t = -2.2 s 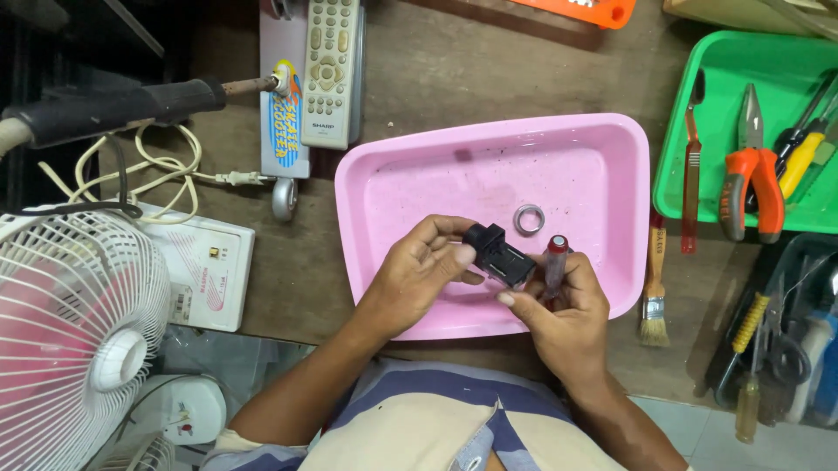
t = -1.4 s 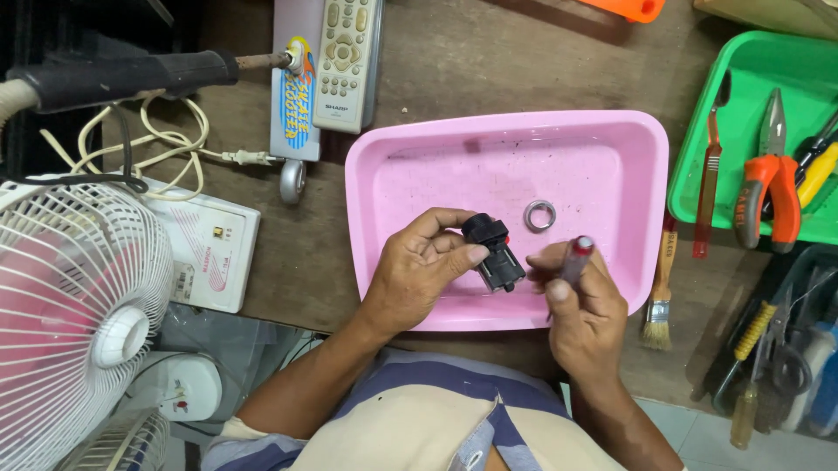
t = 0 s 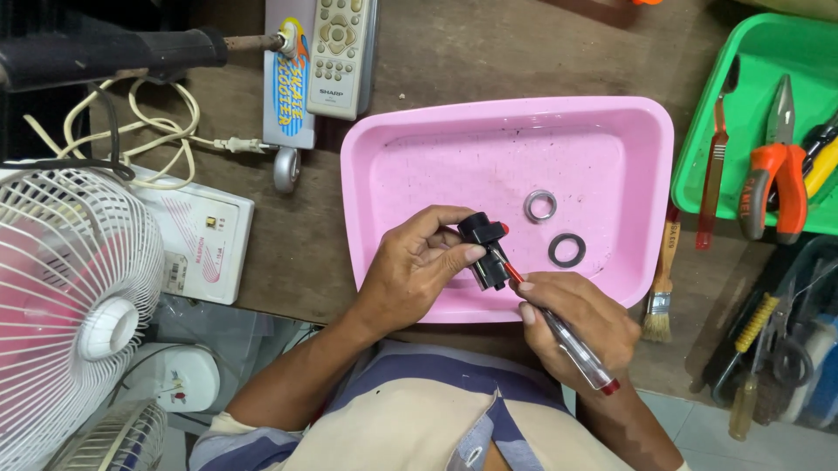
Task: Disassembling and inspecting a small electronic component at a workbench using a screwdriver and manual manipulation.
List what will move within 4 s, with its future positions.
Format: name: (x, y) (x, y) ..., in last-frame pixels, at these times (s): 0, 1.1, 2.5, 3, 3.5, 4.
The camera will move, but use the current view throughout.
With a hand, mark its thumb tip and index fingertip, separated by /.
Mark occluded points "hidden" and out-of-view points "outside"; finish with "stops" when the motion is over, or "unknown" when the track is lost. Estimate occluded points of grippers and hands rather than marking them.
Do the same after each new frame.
black push-button switch: (486, 250) (488, 273) (488, 291) stops
red and clear tester screwdriver: (560, 330) (604, 298) (578, 263) (614, 285) (594, 329) (574, 344)
left hand: (479, 253)/(478, 223) (477, 273)/(494, 236) (476, 279)/(490, 262) (478, 282)/(490, 263) (478, 277)/(492, 264) (472, 275)/(487, 270)
right hand: (524, 301)/(524, 289) (560, 291)/(556, 279) (564, 263)/(545, 264) (587, 283)/(574, 273) (556, 314)/(550, 306) (532, 324)/(532, 315)

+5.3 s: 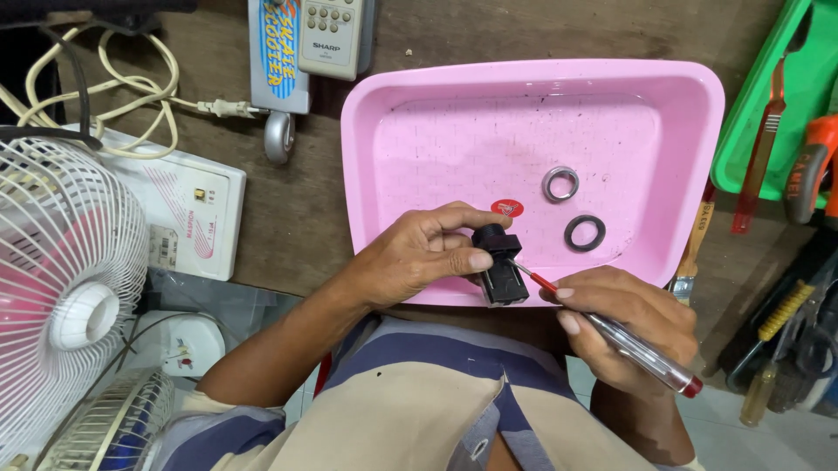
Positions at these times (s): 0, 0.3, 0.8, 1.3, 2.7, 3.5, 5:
black push-button switch: (499, 264) (499, 262) (500, 263) (499, 254) (496, 250) (501, 241) (499, 234)
red and clear tester screwdriver: (609, 330) (622, 330) (619, 333) (612, 334) (630, 335) (599, 349) (590, 284)
left hand: (488, 259)/(510, 227) (486, 264)/(509, 217) (490, 272)/(516, 221) (489, 263)/(509, 212) (479, 237)/(486, 231) (480, 228)/(481, 232) (479, 210)/(501, 249)
right hand: (562, 309)/(561, 293) (578, 307)/(577, 292) (571, 308)/(573, 299) (561, 305)/(573, 297) (589, 310)/(584, 299) (559, 319)/(566, 302) (555, 259)/(564, 240)

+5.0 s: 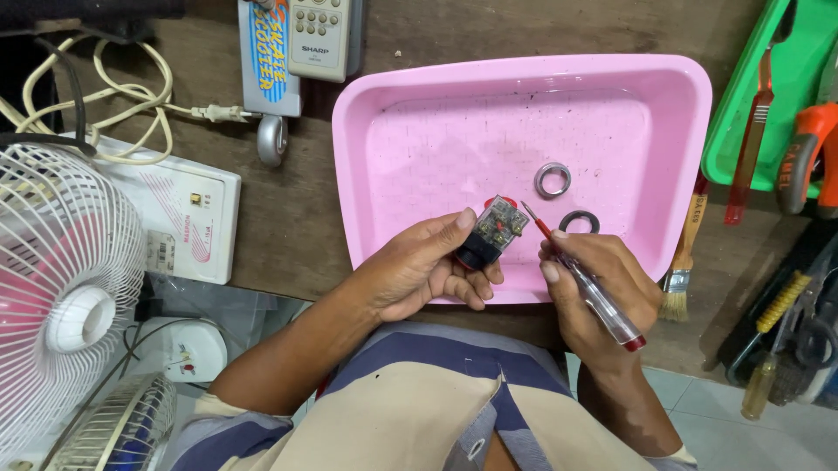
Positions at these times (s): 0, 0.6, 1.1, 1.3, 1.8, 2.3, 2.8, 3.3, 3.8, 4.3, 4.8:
black push-button switch: (491, 233) (492, 231) (488, 227) (487, 227) (487, 228) (488, 239) (453, 208) (481, 225) (461, 234) (465, 233) (453, 241)
red and clear tester screwdriver: (583, 280) (571, 283) (584, 279) (587, 281) (594, 290) (780, 288) (728, 246) stops
left hand: (470, 209)/(494, 247) (473, 210)/(500, 246) (470, 208)/(505, 232) (468, 209)/(504, 230) (471, 211)/(507, 222) (480, 243)/(500, 210) (452, 200)/(471, 164) (475, 204)/(509, 195) (450, 210)/(490, 201) (459, 208)/(498, 204) (449, 224)/(488, 201)
right hand: (547, 256)/(555, 236) (534, 260)/(540, 236) (551, 262)/(574, 251) (551, 264)/(572, 254) (555, 267)/(573, 260) (739, 263)/(769, 290) (695, 260)/(729, 262) outside outside outside unknown

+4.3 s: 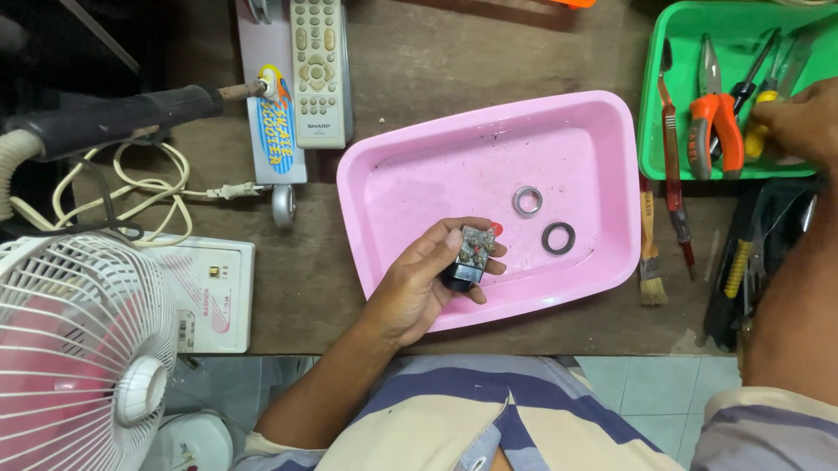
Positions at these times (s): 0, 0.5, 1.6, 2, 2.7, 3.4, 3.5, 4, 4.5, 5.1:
yellow-handled screwdriver: (766, 97) hidden (552, 293) (550, 292) (536, 292) (537, 295) (539, 291) (543, 290) (542, 281) (544, 276)
left hand: (460, 236)/(490, 229) (455, 251)/(481, 228) (470, 272)/(485, 239) (473, 274)/(485, 235) (465, 283)/(468, 234) (476, 290)/(486, 240) (478, 288)/(487, 237) (472, 281)/(482, 231) (465, 275)/(474, 226) (468, 271)/(473, 223)

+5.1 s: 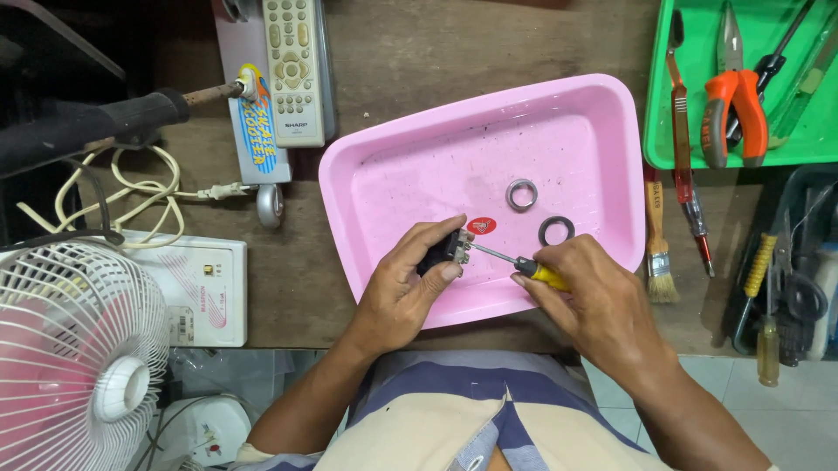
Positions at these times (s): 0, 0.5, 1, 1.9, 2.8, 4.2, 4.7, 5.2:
black push-button switch: (448, 250) (450, 250) (451, 250) (462, 253) (470, 262) (471, 263) (469, 265) (476, 259)
yellow-handled screwdriver: (537, 271) (539, 262) (542, 261) (549, 259) (530, 256) (518, 265) (516, 266) (526, 257)
left hand: (455, 266)/(462, 215) (456, 264)/(463, 216) (459, 263)/(466, 217) (473, 270)/(480, 219) (482, 279)/(491, 234) (472, 271)/(476, 227) (470, 277)/(475, 240) (473, 274)/(478, 223)
right hand: (525, 282)/(532, 254) (532, 277)/(535, 249) (533, 275)/(534, 244) (520, 264)/(520, 252) (505, 261)/(500, 254) (473, 285)/(487, 243) (477, 284)/(485, 254) (490, 277)/(488, 249)

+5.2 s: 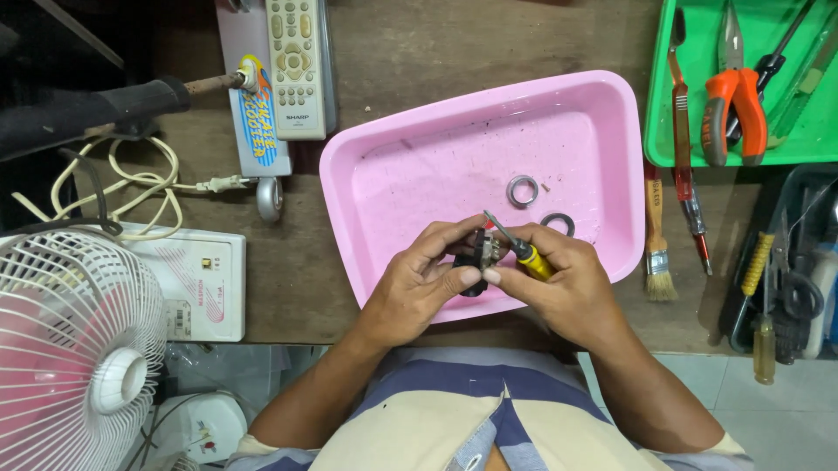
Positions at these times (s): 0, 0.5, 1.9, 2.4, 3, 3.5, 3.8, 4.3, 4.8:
black push-button switch: (479, 256) (476, 261) (463, 254) (460, 249) (458, 252) (460, 251) (462, 254) (461, 251) (455, 250)
yellow-handled screwdriver: (529, 255) (541, 248) (539, 282) (534, 278) (520, 273) (526, 277) (530, 278) (529, 283) (514, 286)
left hand: (477, 271)/(482, 220) (457, 245)/(487, 227) (453, 244)/(483, 224) (451, 245)/(462, 206) (447, 241)/(467, 214) (449, 239)/(479, 225) (454, 238)/(483, 226) (452, 242)/(476, 218) (445, 243)/(468, 214)
right hand: (493, 274)/(491, 247) (509, 260)/(505, 238) (547, 304)/(529, 266) (534, 294)/(520, 262) (535, 295)/(521, 258) (536, 297)/(527, 263) (540, 298)/(529, 266) (530, 301)/(512, 262) (519, 308)/(503, 266)

